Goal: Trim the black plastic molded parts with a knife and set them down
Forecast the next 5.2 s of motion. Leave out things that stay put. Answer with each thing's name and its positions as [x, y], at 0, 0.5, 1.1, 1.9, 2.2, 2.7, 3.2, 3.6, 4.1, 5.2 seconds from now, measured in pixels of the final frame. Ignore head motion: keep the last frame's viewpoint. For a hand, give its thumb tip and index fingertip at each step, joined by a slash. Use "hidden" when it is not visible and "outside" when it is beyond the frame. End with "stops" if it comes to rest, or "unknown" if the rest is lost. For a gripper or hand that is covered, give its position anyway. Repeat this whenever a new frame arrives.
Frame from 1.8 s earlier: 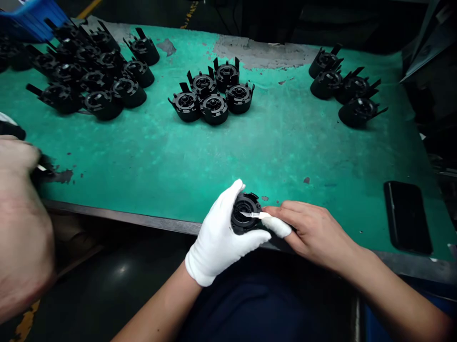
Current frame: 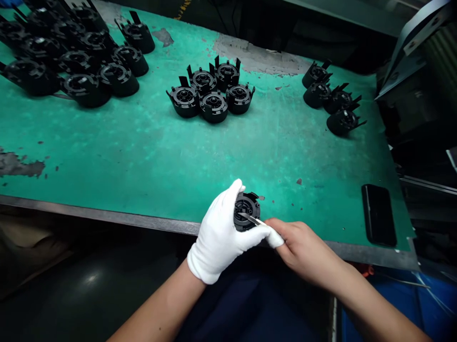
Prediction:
slim trimming knife: [261, 223] [261, 215] [265, 225] [265, 208] [269, 226] [267, 221] [271, 192] [270, 213] [271, 212] hidden
left hand: [268, 229]/[238, 183] [267, 230]/[239, 185] [267, 231]/[241, 185] [267, 229]/[244, 186] [267, 229]/[243, 187] [267, 229]/[244, 188] [263, 253]/[234, 213] [263, 237]/[239, 185] [264, 238]/[249, 192] [259, 242]/[243, 218]
right hand: [273, 235]/[264, 239] [283, 229]/[274, 232] [290, 237]/[280, 241] [290, 215]/[273, 212] [288, 236]/[273, 235] [287, 239]/[271, 234] [269, 208]/[258, 197] [291, 229]/[272, 215] [290, 223]/[271, 213] unknown

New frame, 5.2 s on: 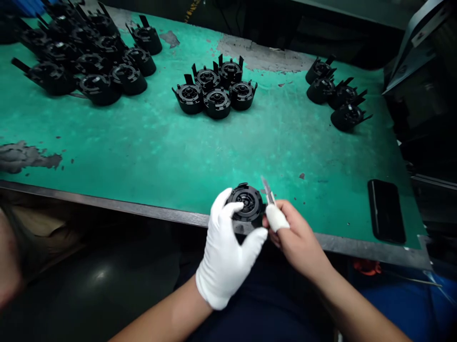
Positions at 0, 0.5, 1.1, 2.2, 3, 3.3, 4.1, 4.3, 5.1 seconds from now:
black round plastic molded part: [246, 205] [253, 202] [252, 203] [252, 202] [256, 202] [256, 203] [250, 200] [250, 201] [251, 207]
slim trimming knife: hidden [273, 204] [275, 214] [270, 205] [274, 213] [286, 208] [269, 207] [270, 205] [268, 224]
left hand: [260, 231]/[243, 207] [266, 222]/[246, 176] [271, 223]/[256, 188] [266, 216]/[252, 190] [276, 214]/[253, 194] [273, 217]/[256, 195] [256, 225]/[264, 184] [258, 223]/[261, 183] [268, 225]/[250, 188]

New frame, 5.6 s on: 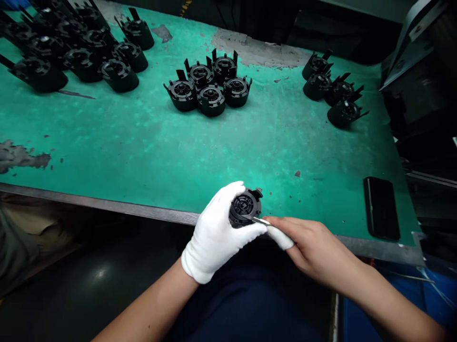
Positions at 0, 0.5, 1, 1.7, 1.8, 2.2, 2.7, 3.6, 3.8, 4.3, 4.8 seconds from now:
black round plastic molded part: [245, 207] [246, 207] [225, 185] [244, 194] [246, 194] [251, 197] [250, 199] [251, 199] [242, 195] [247, 195] [249, 193]
slim trimming knife: [264, 222] [261, 220] [290, 206] [264, 193] [265, 192] [267, 193] [264, 198] [269, 195] [274, 205] [264, 207] [263, 205]
left hand: [263, 226]/[244, 188] [263, 226]/[245, 187] [228, 188]/[223, 154] [249, 208]/[246, 167] [249, 207]/[246, 168] [256, 208]/[245, 171] [257, 208]/[245, 174] [257, 208]/[242, 171] [248, 213]/[238, 165] [252, 208]/[249, 166] [251, 207]/[259, 169]
right hand: [284, 237]/[261, 222] [287, 237]/[260, 220] [311, 222]/[284, 209] [287, 202]/[268, 190] [286, 201]/[268, 189] [280, 202]/[268, 191] [280, 207]/[267, 195] [282, 205]/[271, 195] [292, 218]/[273, 206] [287, 224]/[262, 207] [284, 218]/[263, 204]

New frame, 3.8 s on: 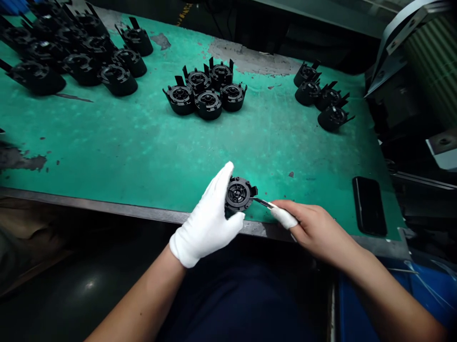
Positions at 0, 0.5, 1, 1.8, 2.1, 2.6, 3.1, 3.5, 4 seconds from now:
black round plastic molded part: [239, 196] [243, 195] [245, 194] [233, 194] [232, 192] [233, 197] [218, 192] [223, 188] [222, 188]
slim trimming knife: [269, 205] [260, 207] [258, 206] [243, 230] [219, 252] [264, 238] [268, 198] [248, 194] [266, 184]
left hand: [244, 213]/[234, 167] [248, 208]/[244, 168] [248, 207]/[254, 171] [245, 207]/[224, 175] [248, 206]/[224, 176] [248, 205]/[229, 182] [218, 198]/[199, 155] [238, 200]/[217, 164] [238, 198]/[216, 163]
right hand: [286, 217]/[268, 206] [281, 222]/[258, 207] [279, 217]/[258, 205] [245, 242]/[239, 244] [227, 260]/[222, 270] [257, 239]/[249, 257] [270, 207]/[260, 194] [266, 199]/[247, 190] [261, 196]/[251, 182]

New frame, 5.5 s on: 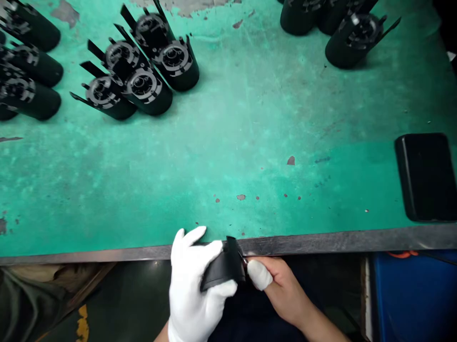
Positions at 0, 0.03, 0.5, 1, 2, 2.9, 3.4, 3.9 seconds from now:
black round plastic molded part: [224, 265] [225, 264] [226, 273] outside [217, 275] [219, 279] stops
slim trimming knife: [246, 262] [247, 262] [256, 267] [256, 275] [236, 261] [237, 265] [232, 257] [235, 261]
left hand: [231, 282]/[221, 251] [231, 282]/[221, 251] [230, 275]/[220, 249] outside/[186, 297] [228, 264]/[215, 261] [226, 265]/[220, 281] [226, 265]/[222, 287] [227, 265]/[224, 288]
right hand: [249, 266]/[259, 289] [249, 266]/[259, 289] [251, 274]/[247, 279] [230, 316]/[216, 305] [240, 267]/[228, 278] [241, 270]/[230, 276] [239, 266]/[236, 288] [242, 265]/[251, 289]

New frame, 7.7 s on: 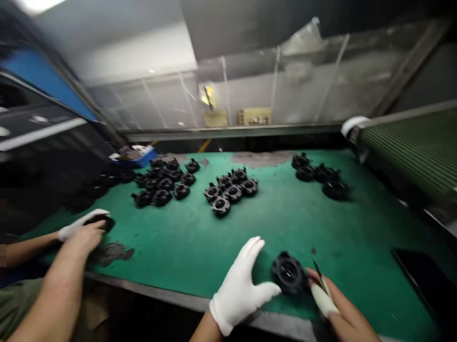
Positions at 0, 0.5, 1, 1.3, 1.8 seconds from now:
slim trimming knife: [321, 279] [325, 292] [347, 265] [330, 276] [312, 284]
black round plastic molded part: [288, 274] [294, 269] [292, 277] [285, 285] [286, 287]
left hand: [265, 277]/[254, 237] [305, 290]/[290, 243] [296, 295]/[297, 250] [293, 307]/[279, 245] [296, 305]/[277, 256]
right hand: [318, 299]/[306, 275] [352, 315]/[324, 287] [370, 282]/[348, 262] [352, 293]/[327, 274] [336, 285]/[314, 270]

